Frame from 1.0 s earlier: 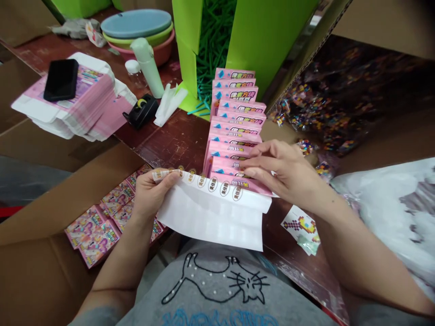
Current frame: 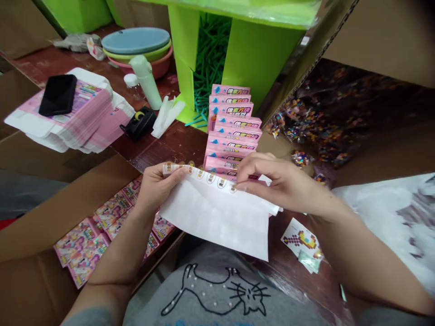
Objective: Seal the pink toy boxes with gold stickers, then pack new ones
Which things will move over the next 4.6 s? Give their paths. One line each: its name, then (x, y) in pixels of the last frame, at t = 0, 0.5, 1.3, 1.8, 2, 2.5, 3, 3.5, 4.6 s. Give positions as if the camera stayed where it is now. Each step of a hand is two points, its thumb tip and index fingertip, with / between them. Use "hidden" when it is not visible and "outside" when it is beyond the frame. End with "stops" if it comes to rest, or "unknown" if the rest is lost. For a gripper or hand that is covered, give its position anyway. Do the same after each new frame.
white sheet of gold stickers: (217, 211) (217, 203) (227, 186) (223, 182) (228, 178) (232, 167) (237, 162) (241, 162) (241, 158)
left hand: (190, 168)/(185, 172) (191, 162)/(186, 169) (201, 147)/(194, 157) (198, 143)/(190, 156) (205, 138)/(195, 151) (209, 129)/(200, 142) (217, 122)/(210, 133) (221, 120)/(220, 130) (214, 116)/(208, 126)
right hand: (240, 182)/(241, 182) (233, 152)/(234, 149) (238, 144)/(243, 148) (232, 138)/(234, 136) (232, 137)/(229, 143) (238, 128)/(239, 130) (242, 124)/(238, 126) (242, 113)/(245, 117) (233, 105)/(233, 97)

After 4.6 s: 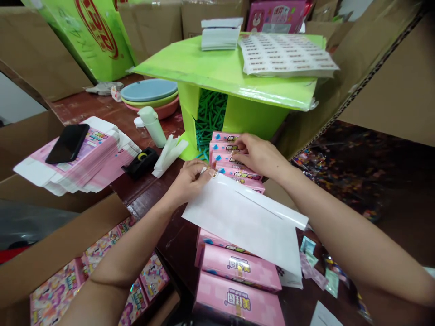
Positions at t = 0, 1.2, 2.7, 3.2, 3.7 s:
white sheet of gold stickers: (243, 220) (243, 203) (174, 177) (174, 177) hidden
row of pink toy boxes: (235, 249) (235, 249) (235, 249) (241, 309) (235, 277)
left hand: (213, 171)/(206, 181) (213, 163)/(201, 179) (157, 284)/(161, 308) outside/(221, 312) (142, 254)/(144, 238)
right hand: (233, 155)/(233, 148) (233, 142)/(231, 137) (224, 131)/(228, 134) (221, 164)/(236, 169) unknown

